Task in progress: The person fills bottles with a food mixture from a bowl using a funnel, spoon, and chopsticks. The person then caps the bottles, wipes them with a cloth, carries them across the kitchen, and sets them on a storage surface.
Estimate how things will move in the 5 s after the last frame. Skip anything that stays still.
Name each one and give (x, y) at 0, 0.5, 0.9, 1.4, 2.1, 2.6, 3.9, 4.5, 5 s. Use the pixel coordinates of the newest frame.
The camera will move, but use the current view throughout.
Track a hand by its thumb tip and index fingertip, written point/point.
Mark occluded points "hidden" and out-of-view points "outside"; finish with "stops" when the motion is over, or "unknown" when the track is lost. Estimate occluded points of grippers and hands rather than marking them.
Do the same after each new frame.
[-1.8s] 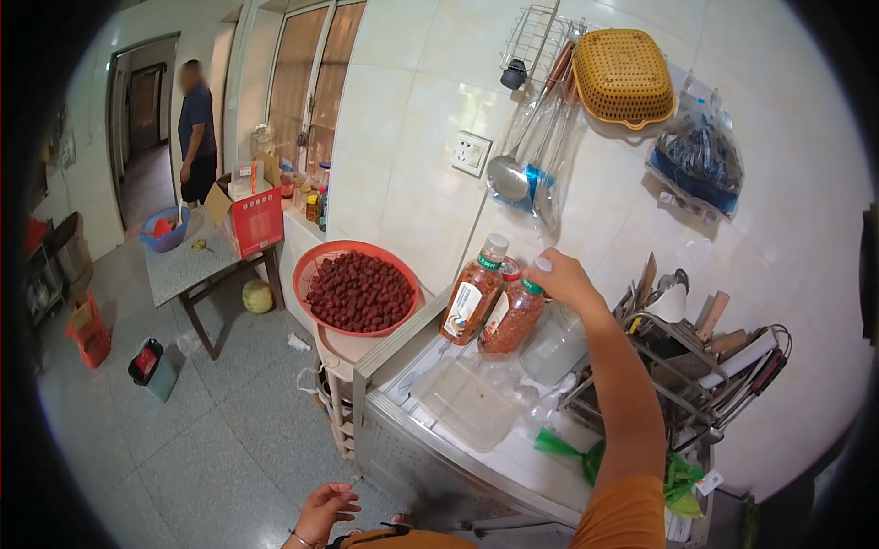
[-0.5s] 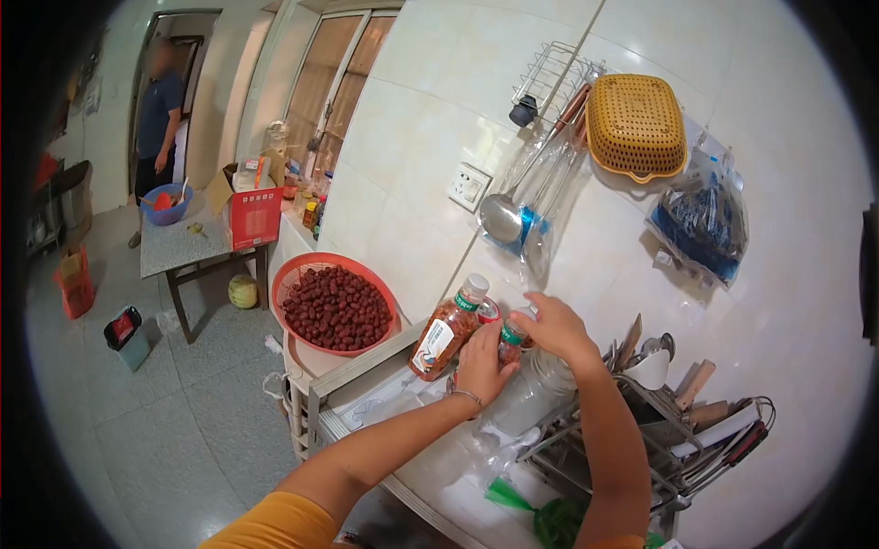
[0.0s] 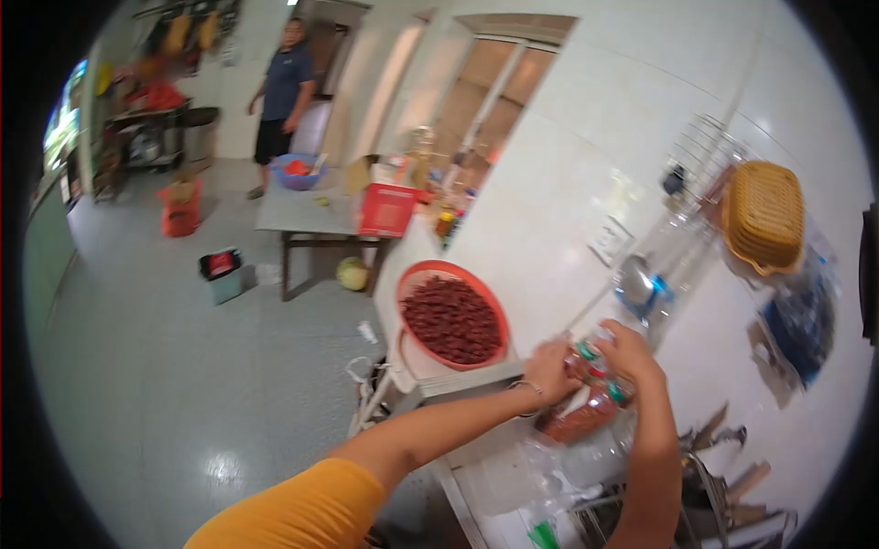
chili sauce bottle with white label: (575, 366) (571, 369) (504, 422) hidden hidden hidden hidden hidden hidden
left hand: (575, 382)/(567, 333) (568, 392)/(558, 330) (301, 469)/(299, 435) (141, 531)/(134, 518) unknown
right hand: (593, 342)/(602, 327) (598, 340)/(610, 322) (374, 416)/(361, 377) (187, 448)/(173, 433) unknown

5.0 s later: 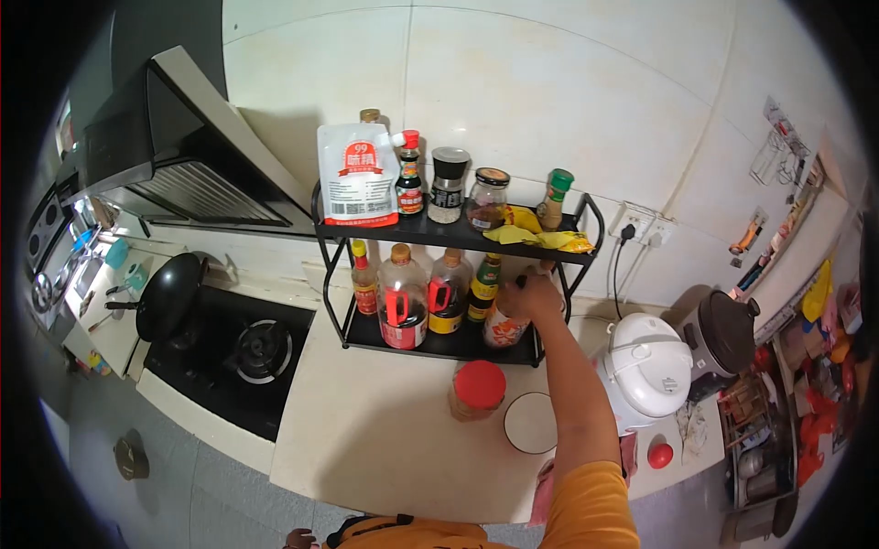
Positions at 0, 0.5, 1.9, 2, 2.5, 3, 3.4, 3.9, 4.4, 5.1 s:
plastic bottle with orange label: (505, 320) (533, 320) outside outside hidden hidden hidden hidden hidden hidden
black bottle cap: (522, 281) (554, 301) hidden hidden hidden hidden hidden hidden hidden hidden
left hand: (322, 540)/(324, 534) (327, 522)/(326, 504) unknown
right hand: (508, 286)/(529, 270) (540, 304)/(566, 295) unknown

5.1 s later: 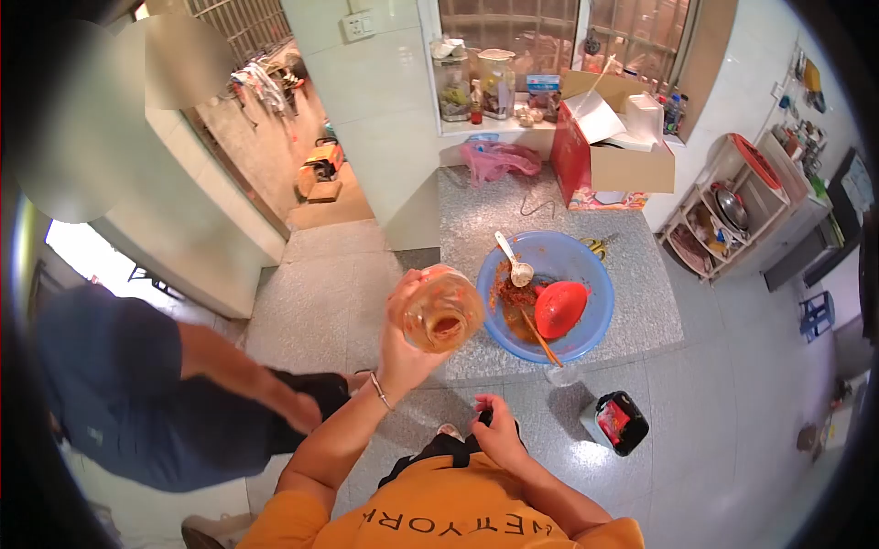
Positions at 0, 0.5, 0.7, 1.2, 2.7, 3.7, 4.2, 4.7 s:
plastic bottle with orange label: (441, 310) (406, 266) (410, 247) (416, 197) (499, 210) hidden hidden (509, 224)
black bottle cap: (485, 416) (476, 358) (470, 356) (471, 340) hidden hidden (471, 340) (471, 340)
red plastic funnel: (559, 307) (559, 307) (559, 307) (559, 307) (528, 222) (510, 175) stops
left hand: (460, 337)/(421, 285) (418, 286)/(388, 255) (420, 271)/(397, 240) (419, 223)/(418, 193) (487, 226)/(508, 202) (444, 212)/(462, 206) (463, 252)/(477, 252) (461, 275)/(460, 279)
right hand: (475, 423)/(477, 400) (472, 354)/(474, 351) (465, 355)/(476, 356) (465, 342)/(483, 346) (503, 238)/(501, 236) (491, 207)/(487, 211) (513, 315)/(526, 318) (490, 256)/(500, 256)

